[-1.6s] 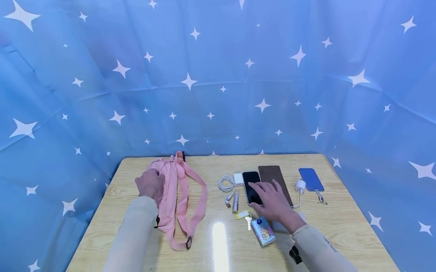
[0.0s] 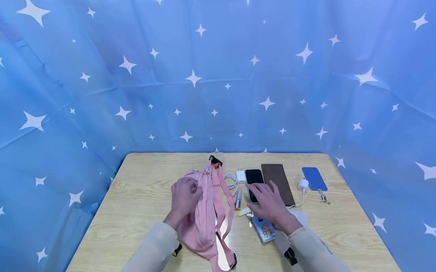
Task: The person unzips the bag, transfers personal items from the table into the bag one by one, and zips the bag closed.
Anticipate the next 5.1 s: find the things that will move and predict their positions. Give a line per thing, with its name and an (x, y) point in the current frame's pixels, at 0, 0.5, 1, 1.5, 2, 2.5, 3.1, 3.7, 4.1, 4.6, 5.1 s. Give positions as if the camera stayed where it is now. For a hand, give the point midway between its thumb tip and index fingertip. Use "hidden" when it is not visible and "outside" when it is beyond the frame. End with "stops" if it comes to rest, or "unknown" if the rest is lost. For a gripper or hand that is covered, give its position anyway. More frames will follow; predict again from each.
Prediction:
left hand: (204, 189) (206, 193) (207, 176) (207, 181) (206, 177) (208, 176) stops
right hand: (252, 195) (245, 194) (241, 193) (241, 192) (234, 181) (223, 169) (214, 173) (216, 176) (216, 177) (218, 179) (219, 183)

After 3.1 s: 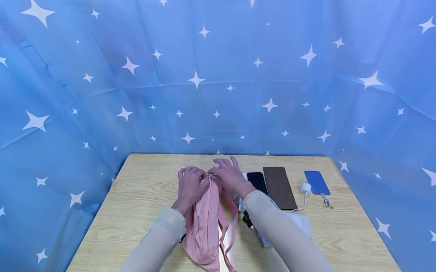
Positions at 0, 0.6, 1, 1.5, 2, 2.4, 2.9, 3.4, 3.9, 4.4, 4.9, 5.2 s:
pink waist bag: (204, 216) (205, 217) (204, 216) (205, 216) (206, 214) (206, 211) (207, 208) (207, 206) (208, 204) (209, 202) stops
left hand: (211, 178) (210, 177) (209, 177) (209, 176) (211, 175) (212, 173) (210, 171) (209, 169) (210, 168) (209, 167) stops
right hand: (216, 176) (218, 178) (218, 180) (219, 181) (221, 186) (223, 187) (222, 189) (225, 192) (224, 195) (224, 198) stops

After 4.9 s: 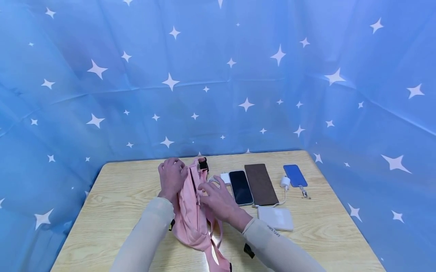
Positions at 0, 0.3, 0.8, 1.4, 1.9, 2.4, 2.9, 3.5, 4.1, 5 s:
left hand: (190, 168) (190, 167) (190, 178) (190, 193) (189, 192) (189, 189) (188, 186) (186, 183) (187, 183) (190, 184)
right hand: (207, 203) (206, 203) (207, 203) (205, 203) (205, 203) (205, 207) (206, 208) (207, 214) (207, 216) (204, 191)

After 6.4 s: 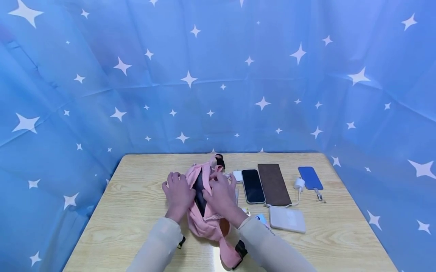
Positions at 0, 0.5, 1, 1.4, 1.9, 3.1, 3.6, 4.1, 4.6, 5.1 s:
pink waist bag: (202, 199) (199, 195) (200, 194) (200, 197) (199, 199) (196, 200) (193, 199) stops
left hand: (193, 184) (181, 181) (179, 181) (182, 184) (184, 183) stops
right hand: (212, 190) (223, 191) (227, 193) (223, 191) (220, 190) (265, 174) (278, 175) (280, 185) stops

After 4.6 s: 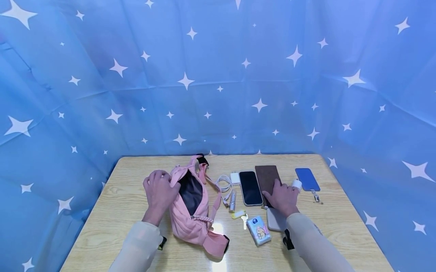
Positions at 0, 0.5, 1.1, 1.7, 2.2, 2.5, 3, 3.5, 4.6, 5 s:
long brown wallet: (270, 185) (269, 183) (267, 180) (263, 181) (263, 179) (259, 174) (238, 178) (215, 178) (199, 188) (199, 185)
left hand: (178, 183) (179, 183) (179, 182) (179, 182) (180, 182) (181, 182) (182, 183) (184, 182) (189, 180) (189, 177)
right hand: (277, 188) (277, 188) (277, 180) (275, 178) (274, 176) (271, 173) (250, 175) (227, 173) (209, 188) (205, 187)

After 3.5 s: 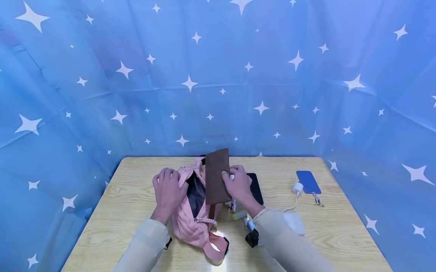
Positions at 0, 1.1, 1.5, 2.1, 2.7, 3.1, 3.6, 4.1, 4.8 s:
long brown wallet: (217, 177) (201, 187) (200, 184) (199, 189) (198, 191) (198, 190) (201, 193) (202, 195) (202, 197)
left hand: (186, 182) (191, 180) (192, 177) (190, 177) (191, 176) (192, 177) (195, 179) stops
right hand: (229, 174) (211, 188) (207, 187) (207, 195) (206, 201) (205, 195) (207, 193) (210, 194) (213, 199)

